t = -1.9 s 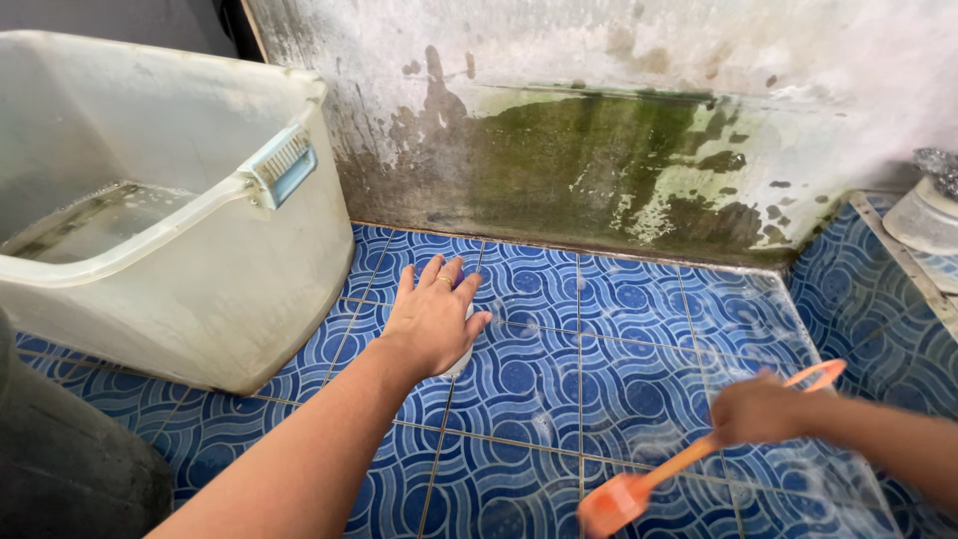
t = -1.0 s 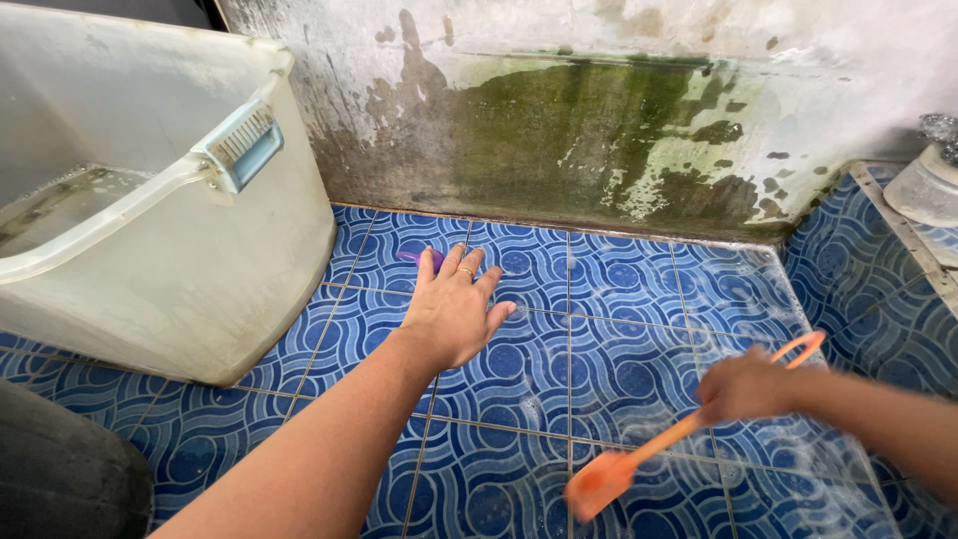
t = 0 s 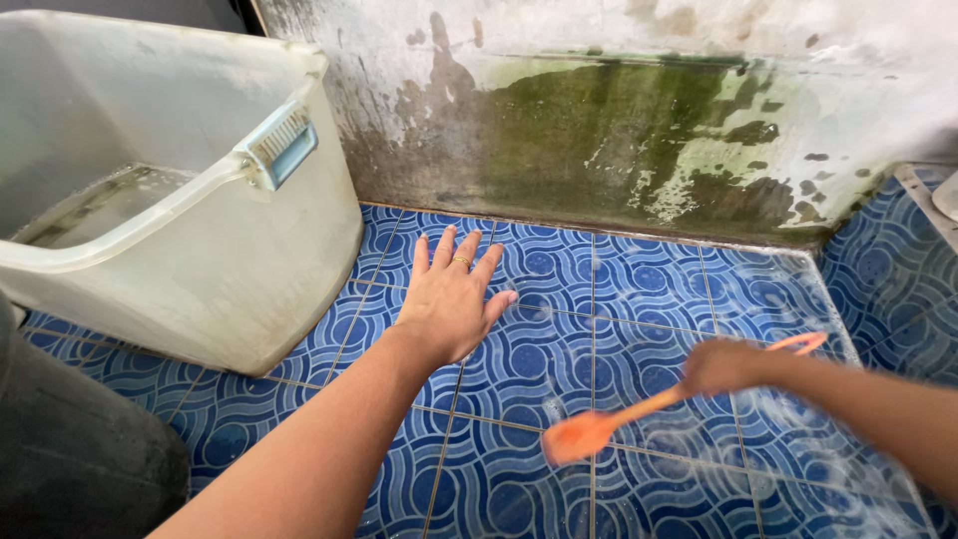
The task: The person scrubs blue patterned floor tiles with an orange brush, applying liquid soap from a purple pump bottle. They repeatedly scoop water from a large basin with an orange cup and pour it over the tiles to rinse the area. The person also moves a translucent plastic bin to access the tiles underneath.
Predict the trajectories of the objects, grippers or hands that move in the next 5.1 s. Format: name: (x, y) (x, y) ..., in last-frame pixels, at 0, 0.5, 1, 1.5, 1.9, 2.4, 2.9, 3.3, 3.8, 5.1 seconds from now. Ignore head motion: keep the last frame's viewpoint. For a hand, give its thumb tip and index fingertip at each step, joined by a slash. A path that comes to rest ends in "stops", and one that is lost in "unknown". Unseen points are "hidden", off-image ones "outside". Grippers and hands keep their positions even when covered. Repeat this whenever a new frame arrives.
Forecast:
orange long-handled scrub brush: (674, 394) (585, 460) (674, 339) (617, 348) (527, 494) (507, 488) (519, 437) (523, 357) (511, 386) (417, 482)
white soap bottle with purple pump: hidden hidden (460, 315) (406, 318) (301, 352) (242, 358) (196, 363) (196, 363) (196, 363) (232, 372)
left hand: (511, 294)/(494, 243) (498, 297)/(476, 248) (458, 309)/(469, 260) (403, 291)/(404, 278) (313, 317)/(313, 302) (252, 326)/(257, 307) (257, 346)/(279, 277) (286, 385)/(314, 308) (294, 367)/(306, 295) (217, 348)/(214, 339)
right hand: (678, 394)/(703, 394) (596, 456)/(622, 458) (679, 339)/(707, 356) (616, 356)/(653, 374) (532, 503)/(570, 489) (516, 484)/(548, 477) (527, 451)/(565, 450) (526, 362)/(557, 375) (521, 405)/(530, 404) (458, 485)/(407, 476)

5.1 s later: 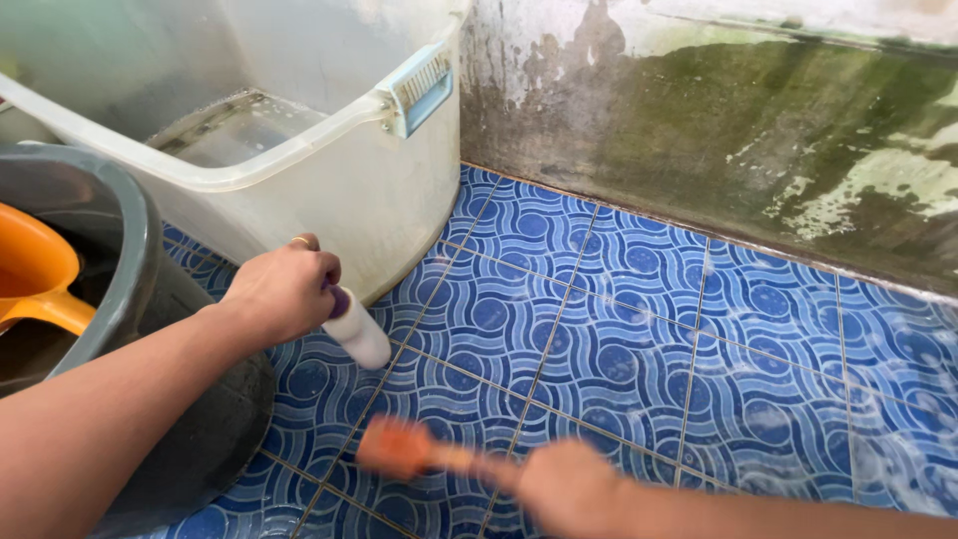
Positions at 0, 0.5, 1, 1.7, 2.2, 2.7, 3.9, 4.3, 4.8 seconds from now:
orange long-handled scrub brush: (494, 470) (513, 324) (537, 319) (627, 331) (695, 408) outside (665, 509) (838, 407) (719, 424)
white soap bottle with purple pump: (352, 325) (308, 332) (303, 329) (278, 311) stops
left hand: (334, 296)/(330, 286) (284, 306)/(287, 292) (283, 293)/(291, 280) (399, 322)/(407, 269) (408, 328)/(414, 269) (464, 329)/(468, 267) (585, 336)/(585, 282) (564, 339)/(565, 283) (534, 336)/(535, 281)
right hand: (536, 485)/(484, 461) (528, 342)/(504, 323) (560, 339)/(527, 315) (629, 358)/(606, 333) (720, 435)/(686, 392) outside/(697, 519) outside/(665, 483) (823, 418)/(812, 387) (741, 452)/(720, 426)

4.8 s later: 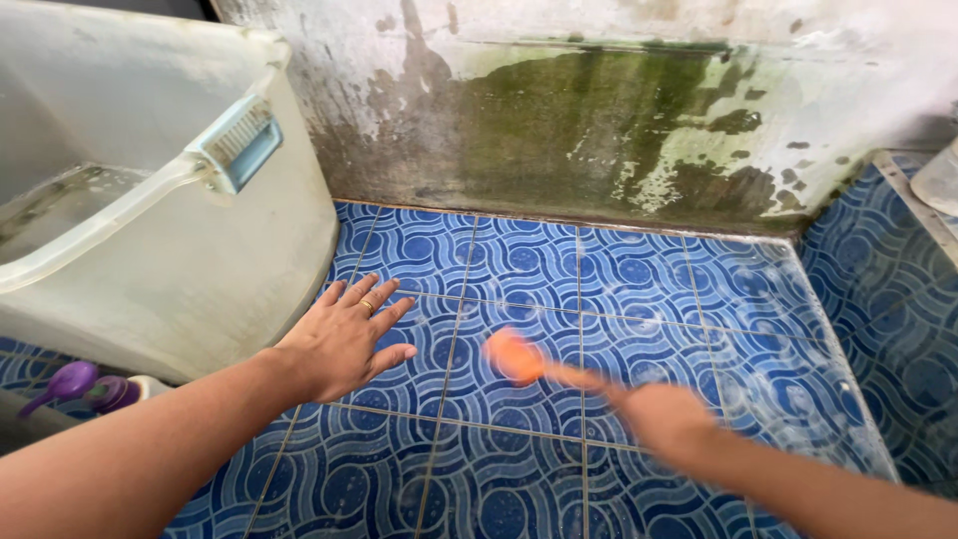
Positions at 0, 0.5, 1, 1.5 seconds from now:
orange long-handled scrub brush: (606, 389) (514, 438) (635, 324) (538, 332)
left hand: (408, 352)/(405, 297) (376, 361)/(373, 304) (325, 368)/(322, 308) (303, 371)/(294, 313)
right hand: (626, 411)/(608, 391) (554, 450)/(524, 417) (625, 324)/(628, 328) (554, 347)/(531, 327)

